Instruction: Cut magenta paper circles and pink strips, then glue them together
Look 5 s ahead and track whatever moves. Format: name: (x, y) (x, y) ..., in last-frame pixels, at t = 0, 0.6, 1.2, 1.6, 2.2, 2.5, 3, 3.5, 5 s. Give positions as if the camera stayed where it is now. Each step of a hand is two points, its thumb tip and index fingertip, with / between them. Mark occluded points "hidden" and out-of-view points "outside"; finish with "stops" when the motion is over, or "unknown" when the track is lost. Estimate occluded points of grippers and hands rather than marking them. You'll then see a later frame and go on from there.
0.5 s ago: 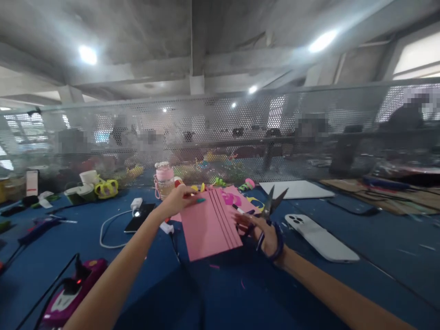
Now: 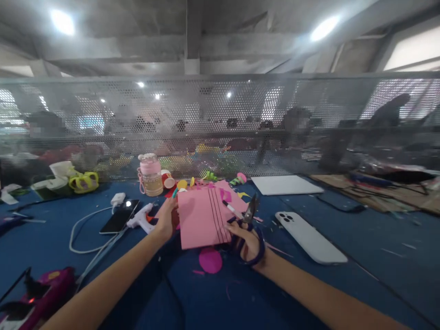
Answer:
pink paper sheet with black lines: (203, 217) (201, 215) (182, 208) (179, 206) (168, 178) (175, 182) (177, 183) (181, 186) (183, 185)
blue-handled scissors: (247, 225) (249, 225) (245, 227) (245, 233) (224, 235) (221, 233) (222, 234) (223, 237) (225, 241)
left hand: (177, 193)/(190, 196) (198, 225)/(196, 213) (186, 225)/(169, 202) (179, 224)/(169, 205) (170, 200)/(157, 173) (174, 205)/(164, 176) (176, 207)/(166, 177) (179, 210)/(170, 179) (181, 212)/(172, 179)
right hand: (224, 225)/(237, 229) (225, 225)/(233, 226) (241, 220)/(240, 244) (243, 231)/(243, 252) (227, 233)/(218, 255) (224, 231)/(215, 253) (226, 235)/(215, 252) (220, 234)/(215, 256) (217, 243)/(210, 251)

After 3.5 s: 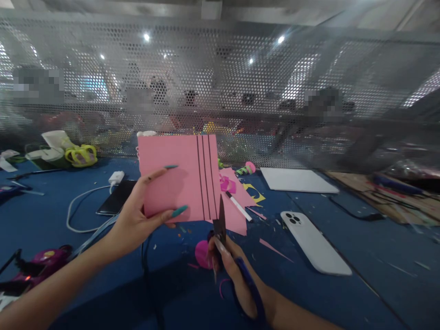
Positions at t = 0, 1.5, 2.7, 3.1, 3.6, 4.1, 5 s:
left hand: (176, 207)/(168, 170) (178, 210)/(170, 171) (178, 212)/(170, 171) (177, 214)/(169, 171) (179, 215)/(170, 173) stops
right hand: (220, 239)/(211, 255) (216, 251)/(206, 250) (215, 248)/(206, 247) (215, 247)/(208, 253) (215, 246)/(212, 259) (218, 245)/(217, 262) (216, 242)/(216, 260)

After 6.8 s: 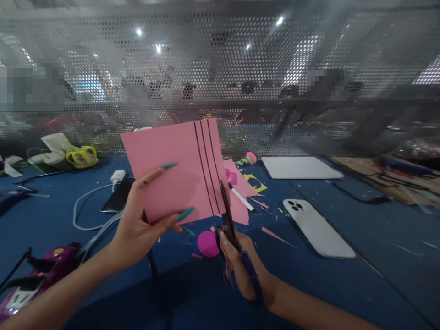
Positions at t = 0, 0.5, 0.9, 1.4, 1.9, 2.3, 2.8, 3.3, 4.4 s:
pink paper sheet with black lines: (177, 171) (177, 171) (177, 172) (178, 172) (178, 172) (184, 177) (187, 182) (188, 187) (185, 186)
blue-handled scissors: (230, 231) (230, 230) (230, 229) (230, 229) (229, 230) (231, 229) (232, 223) stops
left hand: (180, 211)/(165, 171) (181, 211)/(166, 170) (180, 212)/(165, 170) (180, 212)/(164, 171) (179, 210)/(164, 169) (183, 215)/(170, 174) (184, 212)/(175, 171) (190, 217)/(182, 184) (186, 213)/(182, 183)
right hand: (219, 229)/(218, 245) (219, 230)/(222, 249) (219, 228)/(223, 248) (220, 229)/(224, 249) (218, 233)/(220, 248) (219, 233)/(220, 244) (219, 233)/(224, 239) (219, 220)/(224, 230) (218, 222)/(223, 231)

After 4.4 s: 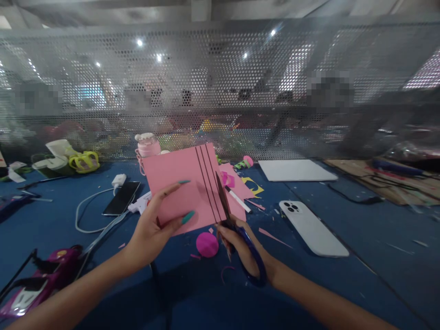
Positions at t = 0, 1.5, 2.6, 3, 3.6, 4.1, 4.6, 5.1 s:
pink paper sheet with black lines: (184, 188) (186, 190) (187, 191) (188, 191) (174, 182) (165, 178) (170, 180) (171, 183)
left hand: (185, 214)/(181, 185) (186, 216)/(178, 179) (186, 218)/(178, 180) (187, 218)/(179, 181) (179, 204)/(165, 173) (172, 200)/(154, 171) (177, 199)/(161, 173) (177, 204)/(163, 179)
right hand: (215, 222)/(220, 231) (217, 225)/(222, 234) (219, 225)/(222, 233) (219, 224)/(224, 235) (213, 229)/(216, 235) (214, 232)/(215, 238) (211, 228)/(220, 240) (211, 230)/(220, 240)

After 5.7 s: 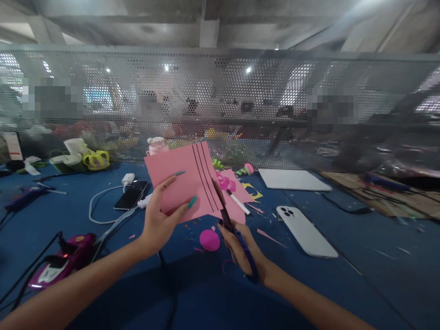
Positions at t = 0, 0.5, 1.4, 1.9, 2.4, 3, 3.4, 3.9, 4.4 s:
pink paper sheet with black lines: (183, 182) (183, 182) (183, 183) (184, 184) (179, 178) (173, 165) (181, 172) (194, 187) (198, 195)
left hand: (188, 200)/(177, 177) (187, 201)/(177, 178) (188, 202)/(176, 180) (188, 203)/(177, 180) (185, 198)/(173, 174) (177, 183)/(167, 164) (180, 190)/(174, 166) (195, 204)/(187, 177) (196, 213)/(189, 186)

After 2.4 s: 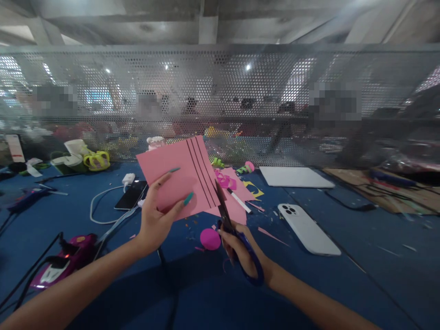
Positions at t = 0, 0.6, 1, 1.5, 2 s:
pink paper sheet with black lines: (178, 178) (172, 165) (180, 171) (193, 186) (197, 194)
left hand: (185, 197)/(172, 173) (176, 183)/(166, 163) (180, 190)/(173, 166) (195, 204)/(186, 176) (196, 213)/(188, 185)
right hand: (217, 229)/(223, 238) (220, 226)/(225, 236) (217, 228)/(224, 236) (222, 225)/(224, 230) (222, 227)/(224, 227)

